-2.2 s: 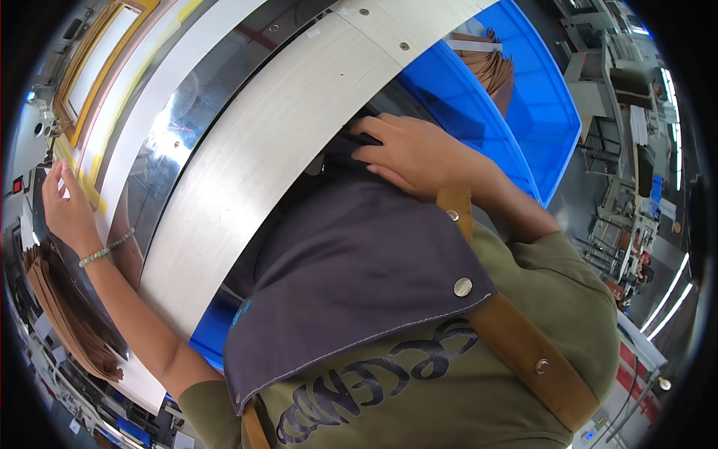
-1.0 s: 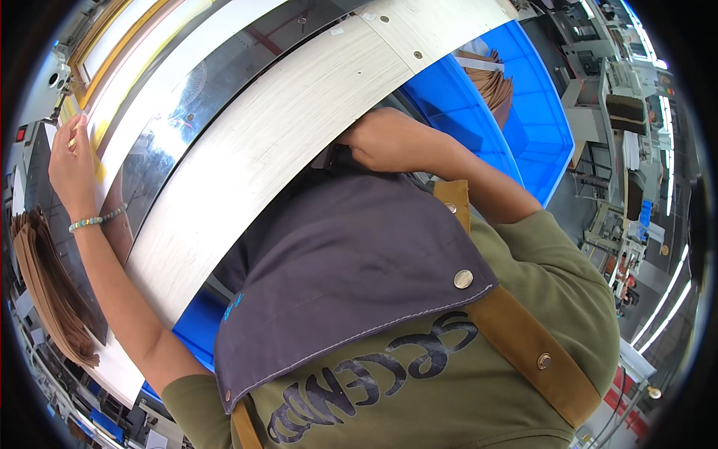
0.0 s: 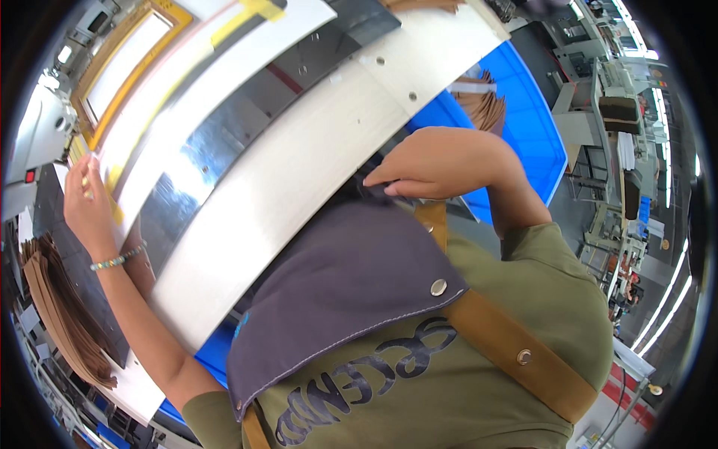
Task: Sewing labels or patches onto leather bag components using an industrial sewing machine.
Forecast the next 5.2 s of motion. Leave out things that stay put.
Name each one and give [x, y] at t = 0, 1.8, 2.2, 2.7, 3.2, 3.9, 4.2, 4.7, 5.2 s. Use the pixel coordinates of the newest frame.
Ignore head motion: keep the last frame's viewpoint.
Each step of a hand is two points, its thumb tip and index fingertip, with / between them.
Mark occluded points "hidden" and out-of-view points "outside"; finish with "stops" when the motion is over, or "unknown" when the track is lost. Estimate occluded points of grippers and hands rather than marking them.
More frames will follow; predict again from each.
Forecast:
large brown leather panel: hidden [39, 299] [40, 291] [44, 217] [66, 225] [79, 196] [102, 98] [129, 55] [133, 51]
left hand: [91, 164]/[89, 158] [49, 313]/[47, 313] [49, 316]/[46, 317] [73, 231]/[68, 224] [102, 301]/[90, 290] [91, 299]/[86, 292] [87, 238]/[84, 226] [98, 191]/[95, 167] [108, 194]/[92, 169]
right hand: [390, 183]/[369, 174] outside outside [157, 132]/[143, 133] [123, 166]/[117, 168] [136, 145]/[137, 141] [194, 56]/[196, 57] [255, 9]/[248, 7] [249, 28]/[240, 3]

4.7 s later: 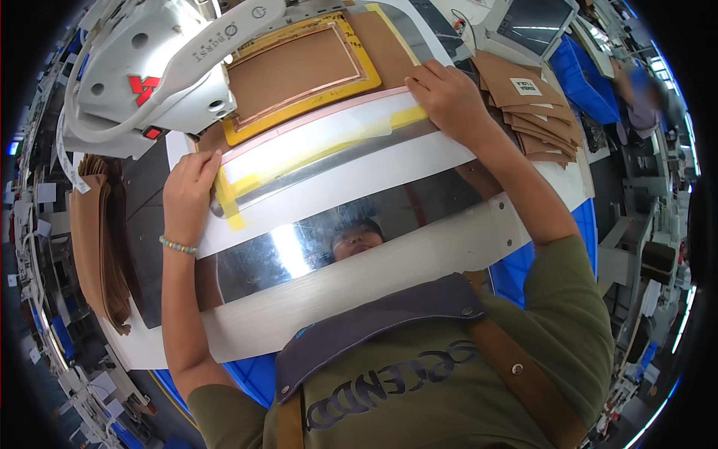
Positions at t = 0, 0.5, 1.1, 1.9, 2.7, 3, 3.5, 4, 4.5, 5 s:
large brown leather panel: [305, 76] [315, 73] [270, 81] [354, 54] stops
brown pocket piece with white label: [515, 82] [515, 82] [515, 82] [515, 82] [501, 60] [313, 59] [275, 81] [280, 85] [294, 71] [297, 69]
left hand: [208, 173]/[215, 150] [216, 181]/[210, 148] [223, 182]/[210, 156] [214, 186]/[207, 156] [195, 187]/[188, 155] [202, 163]/[193, 143] [218, 139]/[220, 118] [228, 131]/[238, 109] [190, 137]/[188, 121] [222, 105]/[229, 87]
right hand: [422, 95]/[417, 90] [413, 114]/[411, 81] [422, 110]/[415, 80] [408, 115]/[408, 83] [507, 51]/[512, 55] [329, 41]/[326, 36] [282, 78]/[275, 78] [272, 84]/[264, 84] [265, 120]/[241, 134] [264, 123]/[240, 135]

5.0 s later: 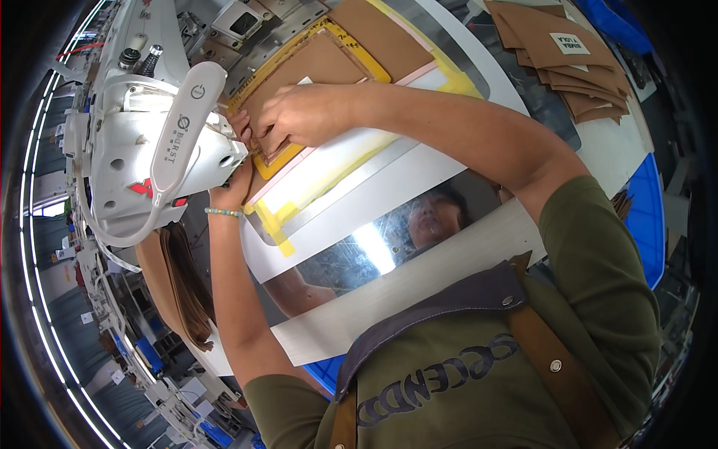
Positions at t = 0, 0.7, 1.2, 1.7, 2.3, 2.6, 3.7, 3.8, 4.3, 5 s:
brown pocket piece with white label: [303, 81] [303, 80] [303, 80] [300, 82] [297, 79] [300, 76] [332, 142] stops
left hand: [248, 133]/[248, 114] [235, 132]/[233, 114] [247, 138]/[243, 112] [250, 138]/[239, 107] [248, 142]/[240, 114] [249, 145]/[243, 123] [240, 200]/[241, 184] [245, 203]/[246, 186] [327, 180]/[325, 145] [328, 177]/[310, 143]
right hand: [291, 141]/[272, 160] [290, 137]/[271, 155] [291, 136]/[274, 152] [291, 136]/[278, 148] [288, 134]/[274, 145] [290, 133]/[277, 143] [302, 148]/[290, 153] [318, 126]/[300, 130] [399, 100]/[369, 87] [396, 96]/[367, 85]

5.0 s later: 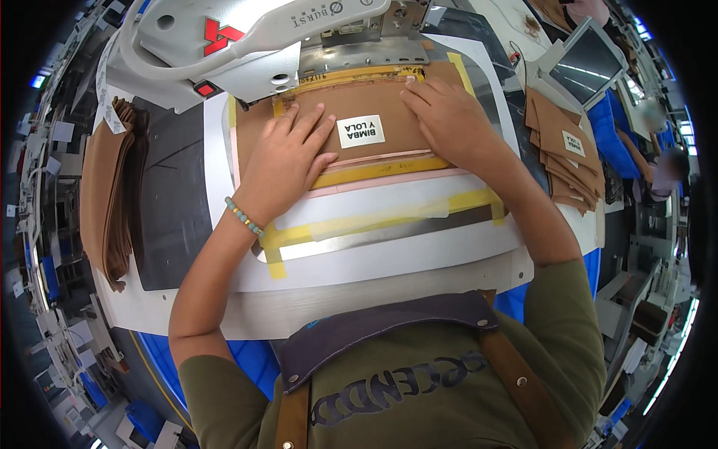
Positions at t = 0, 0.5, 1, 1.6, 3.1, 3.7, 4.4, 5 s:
brown pocket piece with white label: [359, 121] [357, 121] [357, 125] [343, 134] [296, 140] [272, 125] [268, 100] [268, 100]
left hand: [330, 155]/[330, 117] [333, 150]/[331, 114] [358, 148]/[355, 115] [360, 141]/[363, 116] [318, 190]/[333, 155] [311, 178]/[325, 139] [299, 129]/[305, 103] [183, 132]/[180, 114]
right hand: [424, 118]/[407, 96] [421, 113]/[403, 96] [411, 114]/[392, 100] [388, 124]/[371, 107] [370, 176]/[343, 164] [358, 166]/[333, 154] [365, 135]/[350, 127] [357, 142]/[341, 136]

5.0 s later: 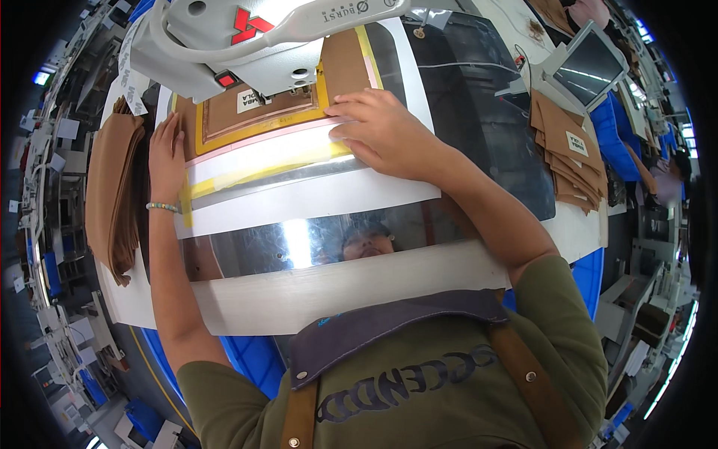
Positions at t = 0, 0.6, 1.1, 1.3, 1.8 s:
large brown leather panel: [269, 95] [269, 95] [361, 69] [375, 68] [226, 181]
brown pocket piece with white label: [258, 94] [258, 94] [348, 65] [363, 62] [209, 189]
left hand: [180, 132]/[178, 114] [196, 133]/[193, 112] [254, 111]/[250, 103] [257, 108]/[251, 110] [169, 271]/[162, 240]
right hand: [351, 140]/[335, 134] [394, 155]/[373, 144] [359, 168]/[345, 152] [355, 171]/[348, 160] [368, 160]/[359, 150]

